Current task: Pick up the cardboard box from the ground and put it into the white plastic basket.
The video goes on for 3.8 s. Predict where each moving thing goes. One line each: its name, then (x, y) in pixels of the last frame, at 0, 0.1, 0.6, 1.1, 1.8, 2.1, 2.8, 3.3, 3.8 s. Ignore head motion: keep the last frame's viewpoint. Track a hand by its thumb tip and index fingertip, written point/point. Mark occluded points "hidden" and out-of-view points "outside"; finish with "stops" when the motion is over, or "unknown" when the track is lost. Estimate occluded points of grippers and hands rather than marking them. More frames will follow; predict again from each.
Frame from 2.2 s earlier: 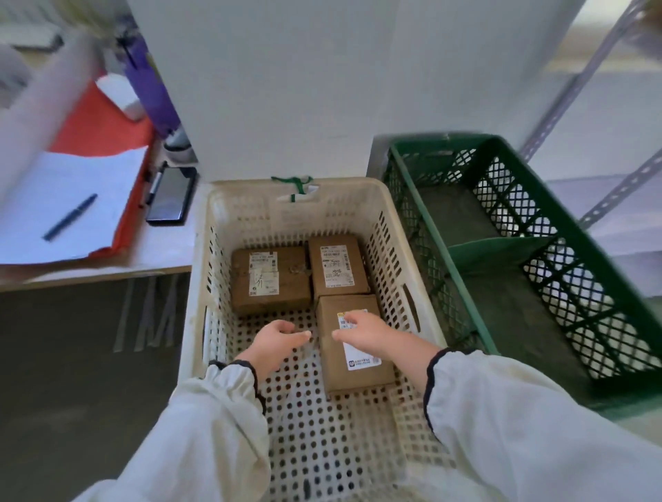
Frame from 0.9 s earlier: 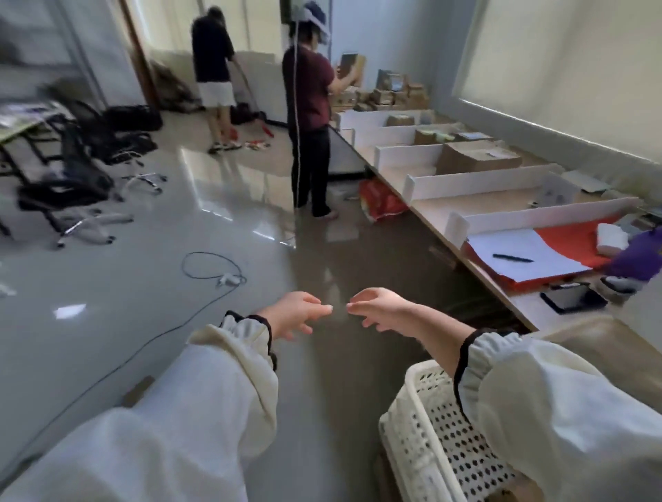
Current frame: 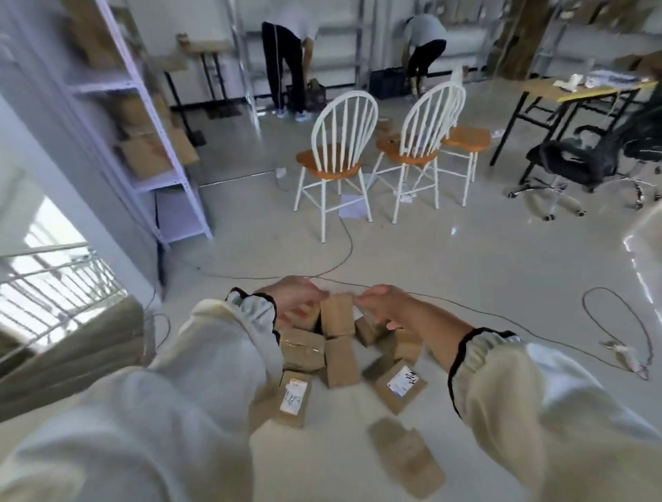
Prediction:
small cardboard box with handwritten 1186 label: (293, 398) (293, 398) (293, 398) (293, 398) (289, 401) (296, 408) (306, 425) (302, 415) (310, 360)
left hand: (332, 292)/(323, 296) (313, 298)/(305, 304) (282, 349)/(277, 353) (290, 388)/(287, 390) (275, 413)/(273, 419) (285, 422)/(283, 430) (298, 424)/(290, 407) (294, 414)/(286, 396) (297, 361)/(289, 337)
right hand: (351, 300)/(357, 301) (331, 303)/(341, 305) (290, 347)/(294, 348) (293, 388)/(296, 387) (294, 381)/(300, 370) (302, 384)/(302, 380) (315, 413)/(315, 414) (314, 407)/(310, 406) (325, 355)/(321, 353)

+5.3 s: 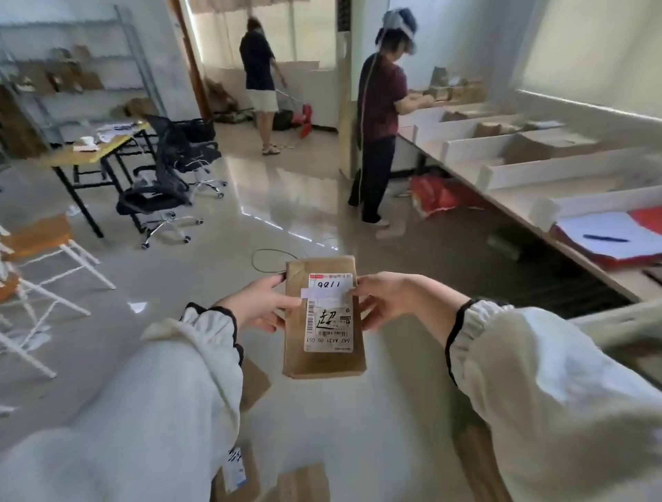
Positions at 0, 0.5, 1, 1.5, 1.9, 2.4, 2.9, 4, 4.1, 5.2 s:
small cardboard box with handwritten 1186 label: (324, 317) (633, 377) outside outside outside outside (640, 404) (642, 410) (645, 411) hidden
left hand: (302, 304)/(295, 279) (617, 343)/(598, 326) outside outside outside outside (637, 383)/(626, 380) (631, 409)/(636, 390) (631, 409)/(637, 390) (553, 304)/(530, 281)
right hand: (349, 298)/(340, 298) outside outside outside outside outside outside (644, 419)/outside (645, 420)/outside (602, 301)/(589, 300)

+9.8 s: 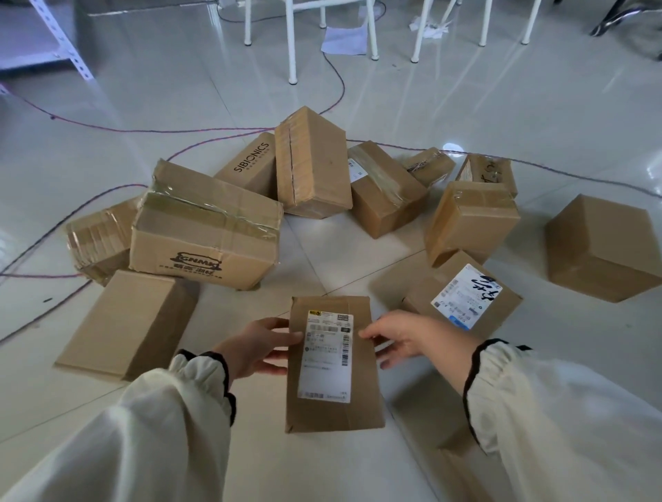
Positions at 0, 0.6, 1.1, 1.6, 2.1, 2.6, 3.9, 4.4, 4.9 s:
cardboard box with yellow-marked white label: (333, 362) (338, 275) hidden hidden hidden hidden hidden hidden hidden
left hand: (305, 341)/(297, 329) (297, 257)/(285, 231) unknown
right hand: (359, 339)/(363, 341) (363, 248)/(368, 255) unknown

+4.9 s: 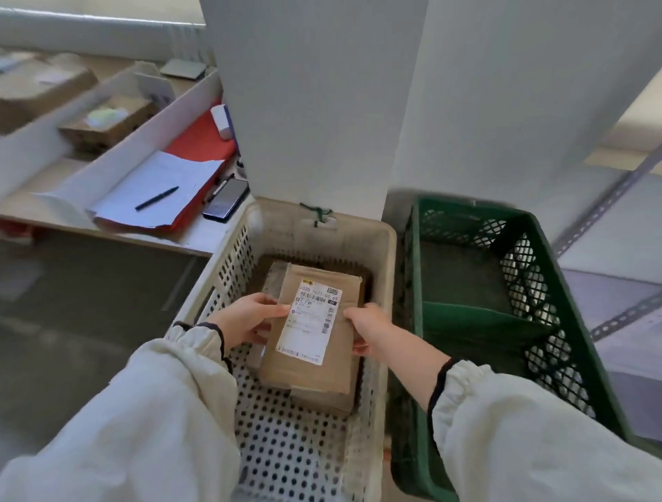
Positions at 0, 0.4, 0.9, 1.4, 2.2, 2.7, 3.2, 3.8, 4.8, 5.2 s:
cardboard box with yellow-marked white label: (312, 329) (290, 417) (292, 447) (293, 450) (294, 451) (234, 433) (232, 422) (232, 418) (217, 406) (214, 420)
left hand: (293, 311)/(286, 308) (272, 396)/(262, 399) (278, 411)/(276, 402) (277, 413)/(275, 412) (293, 386)/(290, 393) (243, 387)/(230, 396) (227, 392)/(220, 370) (219, 385)/(230, 362) (239, 410)/(251, 383) (188, 406)/(198, 371)
right hand: (345, 314)/(349, 312) (313, 397)/(327, 392) (321, 423)/(339, 419) (321, 422)/(324, 428) (322, 415)/(326, 425) (263, 399)/(286, 403) (265, 401)/(271, 406) (262, 400)/(270, 401) (261, 408)/(256, 398) (258, 372)/(249, 359)

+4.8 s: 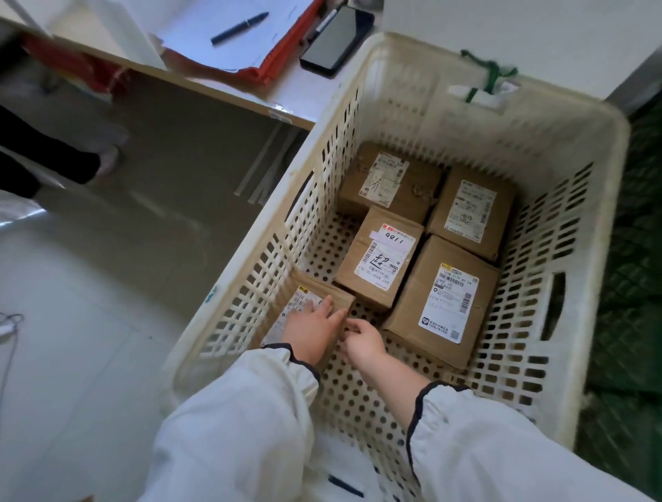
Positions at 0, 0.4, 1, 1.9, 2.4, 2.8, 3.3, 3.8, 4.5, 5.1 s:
cardboard box with yellow-marked white label: (300, 321) (309, 353) hidden hidden hidden hidden hidden hidden hidden hidden
left hand: (325, 332)/(341, 304) (278, 328)/(292, 287) outside outside outside outside outside outside outside outside
right hand: (352, 337)/(344, 322) (373, 307)/(357, 283) outside outside outside outside outside outside outside outside

